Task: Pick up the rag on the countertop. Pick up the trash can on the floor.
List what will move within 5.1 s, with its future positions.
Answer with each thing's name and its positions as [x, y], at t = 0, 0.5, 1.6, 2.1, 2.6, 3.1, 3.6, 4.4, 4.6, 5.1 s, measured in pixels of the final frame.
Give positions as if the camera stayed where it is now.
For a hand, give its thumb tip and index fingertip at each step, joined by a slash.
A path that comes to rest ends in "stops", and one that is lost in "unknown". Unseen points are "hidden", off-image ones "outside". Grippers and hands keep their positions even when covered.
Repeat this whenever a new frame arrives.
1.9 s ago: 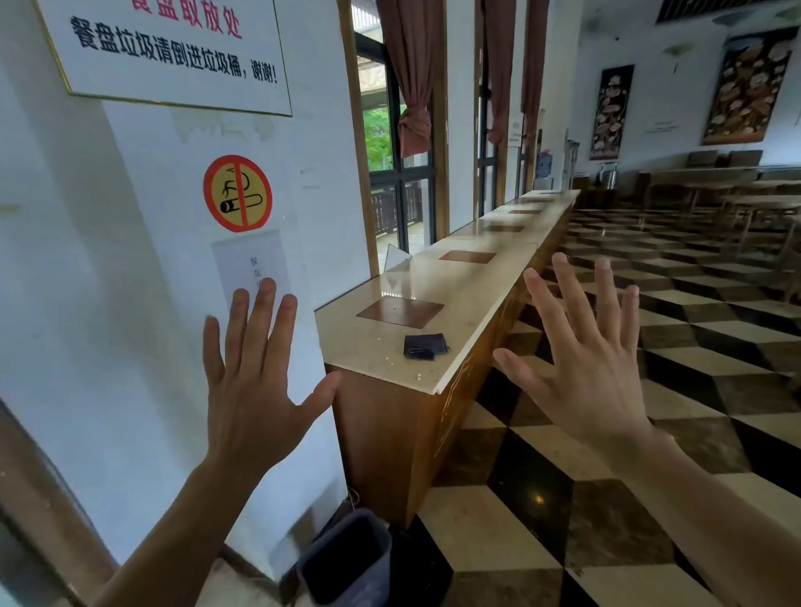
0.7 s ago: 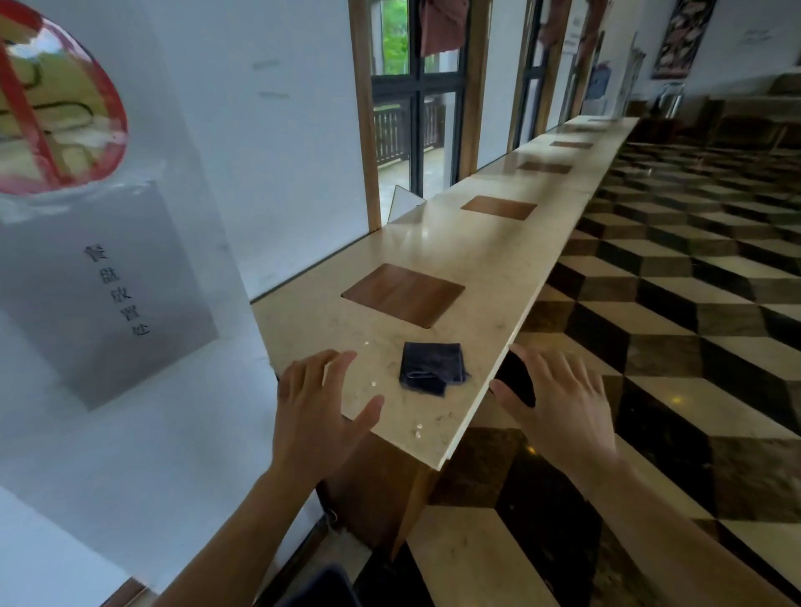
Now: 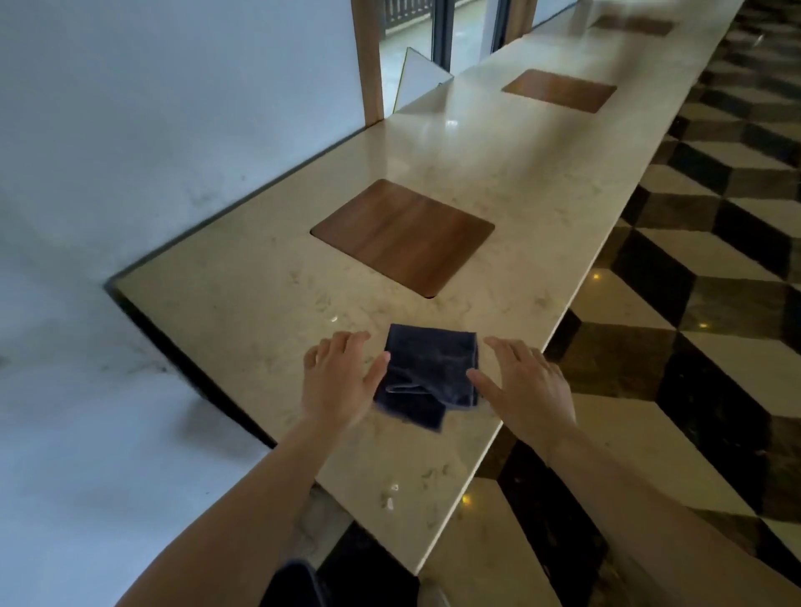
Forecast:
dark blue rag: [428, 373] [428, 378] outside hidden outside outside outside outside outside outside
gray plastic trash can: [294, 586] [294, 586] [294, 586] [294, 586] [294, 586] [294, 586] [294, 586] [294, 586] [294, 586] [282, 601]
left hand: [384, 354]/[367, 336] [405, 337]/[395, 321] outside unknown
right hand: [468, 363]/[487, 333] [455, 347]/[467, 335] outside unknown

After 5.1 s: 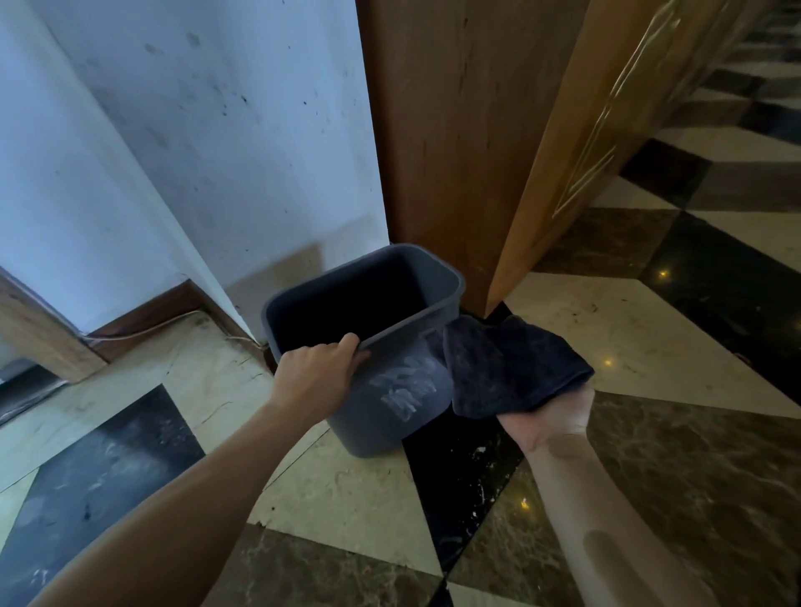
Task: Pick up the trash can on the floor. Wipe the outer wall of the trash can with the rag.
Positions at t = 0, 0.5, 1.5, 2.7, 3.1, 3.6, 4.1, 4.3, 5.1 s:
dark blue rag: [511, 365] [501, 387] [401, 401] [389, 444] [433, 393] [434, 427] [456, 434] [465, 406] [467, 467]
gray plastic trash can: [372, 350] [372, 388] [394, 411] [379, 431] [378, 425] [380, 417] [375, 412] [379, 416] [385, 419]
left hand: [369, 345]/[348, 356] [355, 342]/[332, 369] [353, 375]/[340, 404] [328, 371]/[320, 407] [349, 381]/[335, 418] [339, 361]/[326, 397] [353, 385]/[340, 418] [356, 384]/[346, 415] [337, 393]/[319, 430]
right hand: [560, 344]/[523, 318] [538, 353]/[506, 336] [360, 402]/[374, 355] [361, 467]/[360, 416] [402, 378]/[413, 340] [412, 435]/[416, 393] [445, 428]/[455, 393] [465, 392]/[474, 372] [452, 470]/[483, 443]

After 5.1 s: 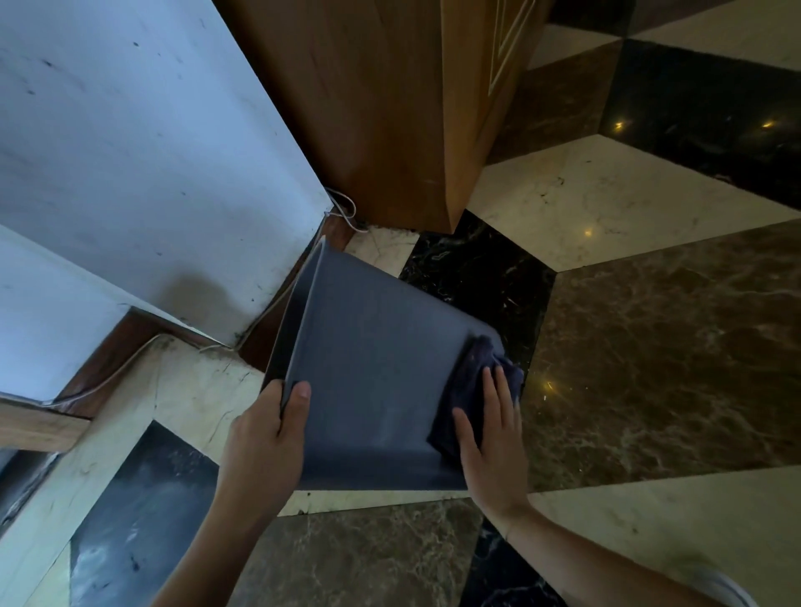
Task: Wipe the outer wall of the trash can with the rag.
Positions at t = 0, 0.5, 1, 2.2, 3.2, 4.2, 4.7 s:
dark blue rag: [476, 394] [475, 356] [474, 379] [490, 361] [411, 336] [366, 307] [374, 295]
gray plastic trash can: [382, 375] [362, 386] [349, 408] [373, 324] [377, 336] [362, 335] [354, 338]
left hand: [304, 378]/[299, 424] [293, 442]/[291, 473] [274, 347]/[304, 374] [304, 297]/[287, 342] [337, 295]/[365, 339] [299, 300]/[309, 362] [264, 289]/[287, 343]
right hand: [461, 404]/[486, 364] [468, 342]/[494, 313] [478, 364]/[496, 345] [496, 363]/[500, 344] [376, 343]/[368, 296] [347, 256]/[351, 253] [339, 295]/[332, 250]

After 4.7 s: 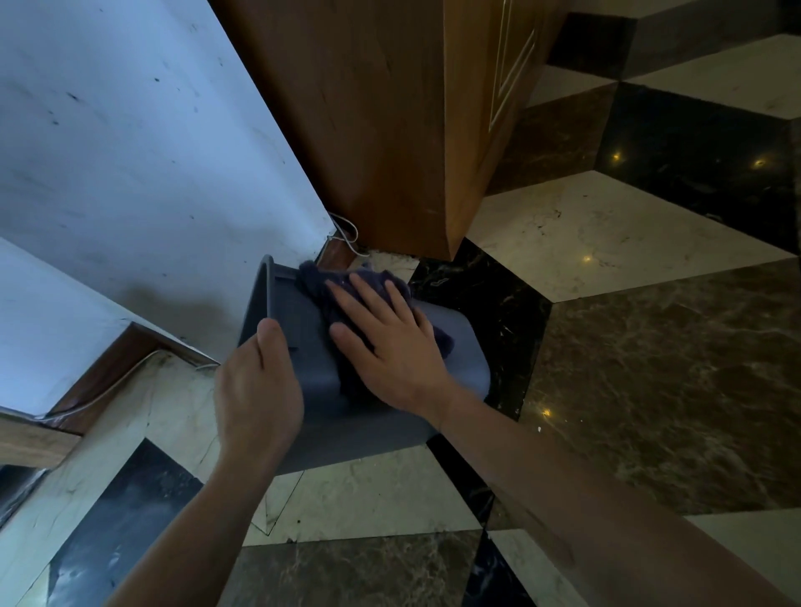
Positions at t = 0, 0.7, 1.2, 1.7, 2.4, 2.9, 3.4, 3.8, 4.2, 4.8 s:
dark blue rag: [372, 325] [439, 328] [425, 334] [439, 328] [461, 392] [456, 393] [475, 410] [394, 407] [388, 322] [425, 348]
gray plastic trash can: [350, 369] [353, 362] [368, 359] [353, 371] [322, 427] [321, 429] [365, 394] [378, 388] [390, 391] [372, 397]
left hand: [265, 319]/[284, 373] [300, 316]/[312, 380] [339, 314]/[348, 376] [304, 356]/[313, 418] [260, 278]/[280, 314] [257, 345]/[262, 372] [290, 373]/[286, 419] [342, 365]/[352, 420] [353, 396]/[345, 453] [295, 382]/[294, 443]
right hand: [337, 325]/[333, 280] [439, 328]/[445, 302] [418, 343]/[415, 307] [447, 328]/[448, 309] [469, 395]/[474, 374] [467, 390]/[464, 374] [489, 406]/[483, 394] [366, 416]/[358, 370] [363, 305]/[360, 278] [420, 349]/[416, 328]

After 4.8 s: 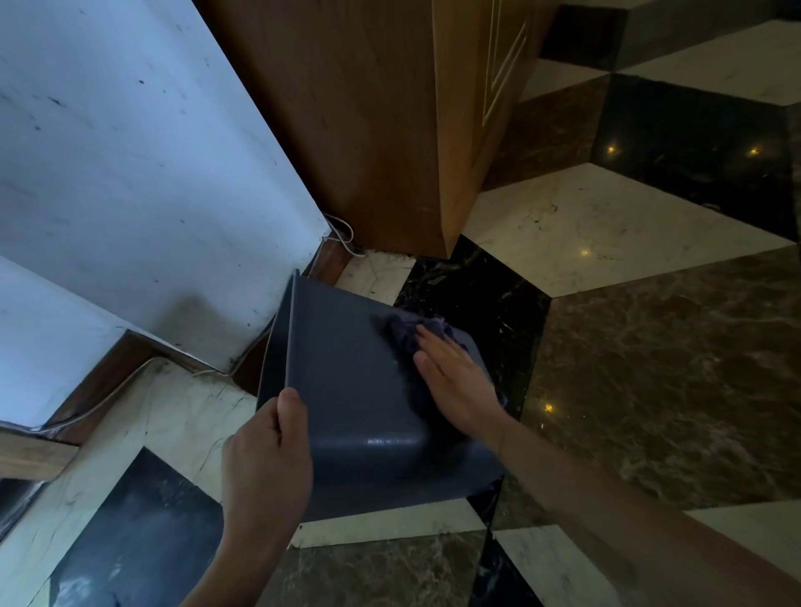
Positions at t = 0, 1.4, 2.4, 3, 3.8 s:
dark blue rag: [423, 348] [459, 330] [469, 390] [472, 385] [498, 362]
gray plastic trash can: [369, 400] [379, 379] [361, 414] [367, 397] [362, 359]
left hand: [289, 387]/[290, 450] [363, 407]/[351, 461] [283, 373]/[289, 353] [312, 260]/[305, 286] [301, 278]/[312, 318]
right hand: [418, 348]/[413, 327] [466, 325]/[458, 315] [471, 396]/[472, 370] [475, 399]/[476, 373] [505, 365]/[497, 350]

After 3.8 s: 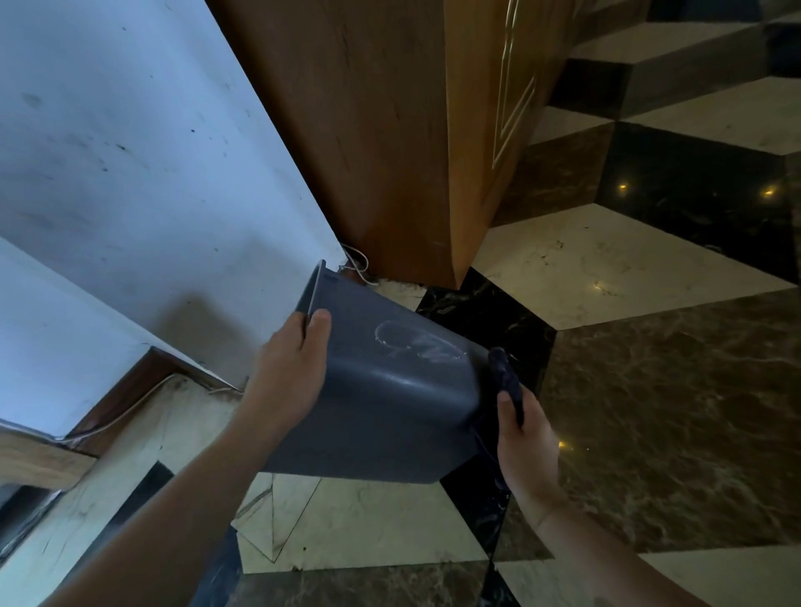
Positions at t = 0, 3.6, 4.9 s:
dark blue rag: [501, 390] [459, 428] [492, 311]
gray plastic trash can: [373, 382] [319, 429] [355, 360]
left hand: [323, 305]/[330, 342] [274, 328]/[265, 353] [273, 365]/[283, 374]
right hand: [507, 393]/[500, 379] [470, 428]/[461, 407] [440, 264]/[448, 273]

